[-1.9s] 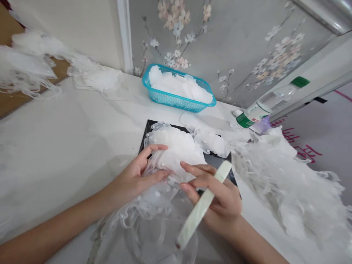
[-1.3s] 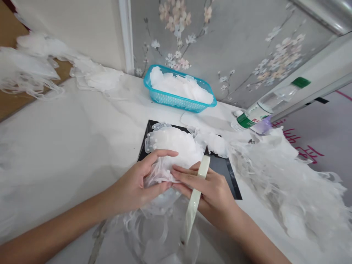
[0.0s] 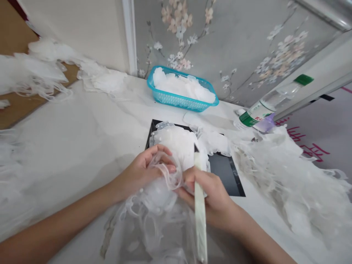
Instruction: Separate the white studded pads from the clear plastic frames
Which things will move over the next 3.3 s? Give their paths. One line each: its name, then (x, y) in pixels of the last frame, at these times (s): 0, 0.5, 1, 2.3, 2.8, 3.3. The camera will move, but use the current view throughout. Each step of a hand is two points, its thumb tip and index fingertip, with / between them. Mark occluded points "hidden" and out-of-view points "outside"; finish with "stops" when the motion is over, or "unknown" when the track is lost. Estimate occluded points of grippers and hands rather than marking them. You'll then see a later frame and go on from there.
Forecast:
craft knife with pale wrapped handle: (200, 205) (240, 170) (281, 179) hidden hidden hidden
tangled bunch of clear plastic frames and pads: (159, 202) (168, 196) (170, 192) (167, 192) (167, 195) (170, 192)
left hand: (176, 168)/(169, 157) (174, 170)/(172, 170) (178, 182)/(186, 164) (171, 177)/(182, 160) (173, 178)/(182, 159) (173, 180)/(182, 158)
right hand: (179, 188)/(194, 192) (206, 150)/(221, 160) (262, 146)/(236, 146) unknown

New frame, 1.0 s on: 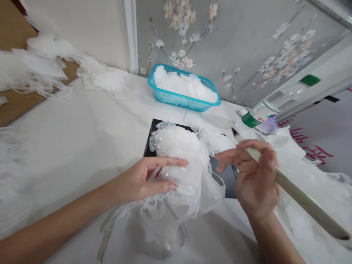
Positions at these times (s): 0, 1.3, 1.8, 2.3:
left hand: (179, 185)/(187, 165) (172, 179)/(183, 161) (173, 179)/(183, 160) (174, 182)/(183, 159)

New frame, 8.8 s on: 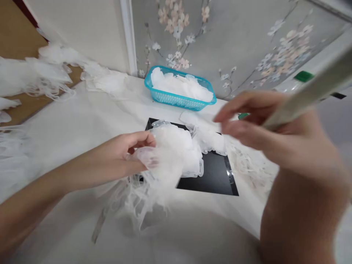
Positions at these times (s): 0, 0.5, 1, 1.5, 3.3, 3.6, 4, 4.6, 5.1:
craft knife with pale wrapped handle: (311, 92) (190, 122) (192, 115) (174, 138) (165, 140) (212, 100) (195, 116) (201, 113) (205, 115)
tangled bunch of clear plastic frames and pads: (150, 180) (165, 178) (160, 173) (159, 178) (159, 176) (158, 171) (150, 172) (150, 171) (152, 176)
thin white sheet: hidden hidden hidden hidden hidden (173, 137) (174, 145) (177, 150) (181, 159)
left hand: (158, 162)/(153, 156) (165, 164)/(164, 151) (157, 149)/(155, 149) (157, 155)/(157, 147) unknown
right hand: (203, 142)/(205, 125) (179, 136)/(176, 135) (178, 136)/(178, 129) (158, 155)/(169, 157) (155, 156)/(163, 156) (185, 124)/(185, 128) (187, 135)/(185, 130) (182, 135)/(181, 128) (192, 140)/(186, 130)

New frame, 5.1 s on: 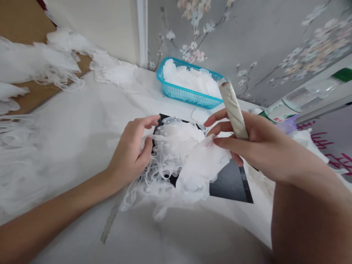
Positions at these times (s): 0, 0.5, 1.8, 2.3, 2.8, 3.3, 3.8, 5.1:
craft knife with pale wrapped handle: (234, 113) (202, 137) (324, 98) (261, 118) (202, 138) (207, 121) (217, 116) (255, 141)
tangled bunch of clear plastic frames and pads: (157, 172) (161, 181) (165, 167) (172, 190) (168, 187) (160, 181) (163, 168) (167, 168)
thin white sheet: (201, 161) (188, 171) (260, 124) hidden hidden hidden hidden hidden
left hand: (150, 140)/(159, 119) (169, 159)/(174, 160) (159, 159)/(159, 165) (165, 175)/(161, 181) (161, 149)/(159, 156) (182, 176)/(176, 140) (178, 157)/(176, 147) (173, 155)/(170, 161)
right hand: (215, 141)/(207, 129) (185, 159)/(188, 168) (272, 114)/(280, 109) unknown

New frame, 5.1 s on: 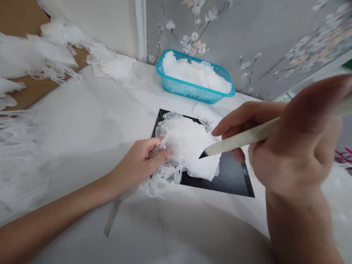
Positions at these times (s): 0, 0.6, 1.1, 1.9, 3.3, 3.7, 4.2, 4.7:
craft knife with pale wrapped handle: (264, 131) (267, 128) (253, 134) (237, 164) (232, 153) (202, 151) (257, 113) (322, 110)
thin white sheet: (195, 150) (195, 150) (195, 150) (195, 150) (195, 150) (186, 150) (201, 122) (282, 90)
left hand: (175, 150)/(171, 156) (177, 155)/(183, 147) (178, 160)/(185, 150) (176, 157)/(185, 146) (178, 155)/(180, 134) (177, 153)/(176, 123) (166, 150)/(164, 132) (156, 151)/(162, 151)

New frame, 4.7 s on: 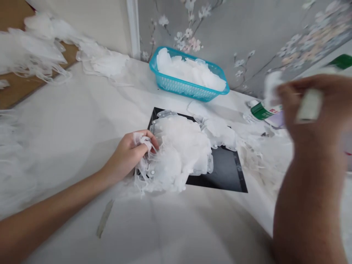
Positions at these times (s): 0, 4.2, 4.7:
craft knife with pale wrapped handle: (309, 107) (255, 171) (245, 138)
tangled bunch of clear plastic frames and pads: (157, 165) (185, 174) (209, 137)
left hand: (150, 150)/(156, 150) (155, 183)/(157, 147) (210, 144)/(196, 111)
right hand: (261, 96)/(256, 95) (247, 157)/(231, 151) (239, 132)/(230, 128)

